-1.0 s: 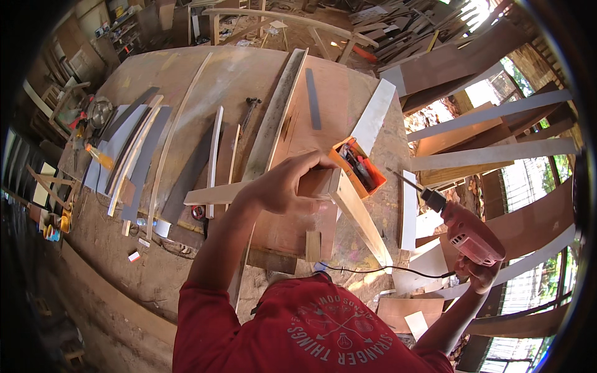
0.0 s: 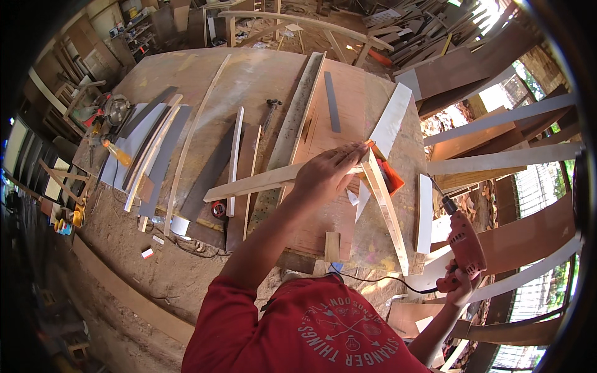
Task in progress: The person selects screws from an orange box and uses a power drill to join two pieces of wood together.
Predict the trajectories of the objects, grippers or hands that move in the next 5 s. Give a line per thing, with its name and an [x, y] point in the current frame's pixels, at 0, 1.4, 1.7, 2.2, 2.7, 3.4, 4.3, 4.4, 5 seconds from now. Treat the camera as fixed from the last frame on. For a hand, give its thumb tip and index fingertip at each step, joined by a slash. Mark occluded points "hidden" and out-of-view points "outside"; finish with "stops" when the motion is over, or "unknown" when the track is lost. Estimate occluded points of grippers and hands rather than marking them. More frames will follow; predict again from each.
red corded power drill: [465, 242] [468, 253] [466, 252] [456, 281] [465, 278] [481, 252] [489, 262] [487, 265] [475, 272]
L-shaped wooden assembly with tapered legs: [354, 168] [346, 217] [345, 221] [341, 235] [342, 236] [343, 238] [343, 232] stops
left hand: [352, 171]/[362, 148] [342, 233]/[346, 193] [343, 217]/[346, 208] [341, 219]/[338, 226] [347, 217]/[336, 224] [347, 218]/[336, 226] [351, 211]/[337, 222] stops
right hand: [459, 274]/[462, 257] [460, 285]/[464, 263] [461, 285]/[464, 263] [462, 306]/[476, 271] [478, 293]/[490, 265] [501, 291]/[490, 231] [497, 303]/[512, 244] [497, 303]/[511, 244] [484, 305]/[503, 251]

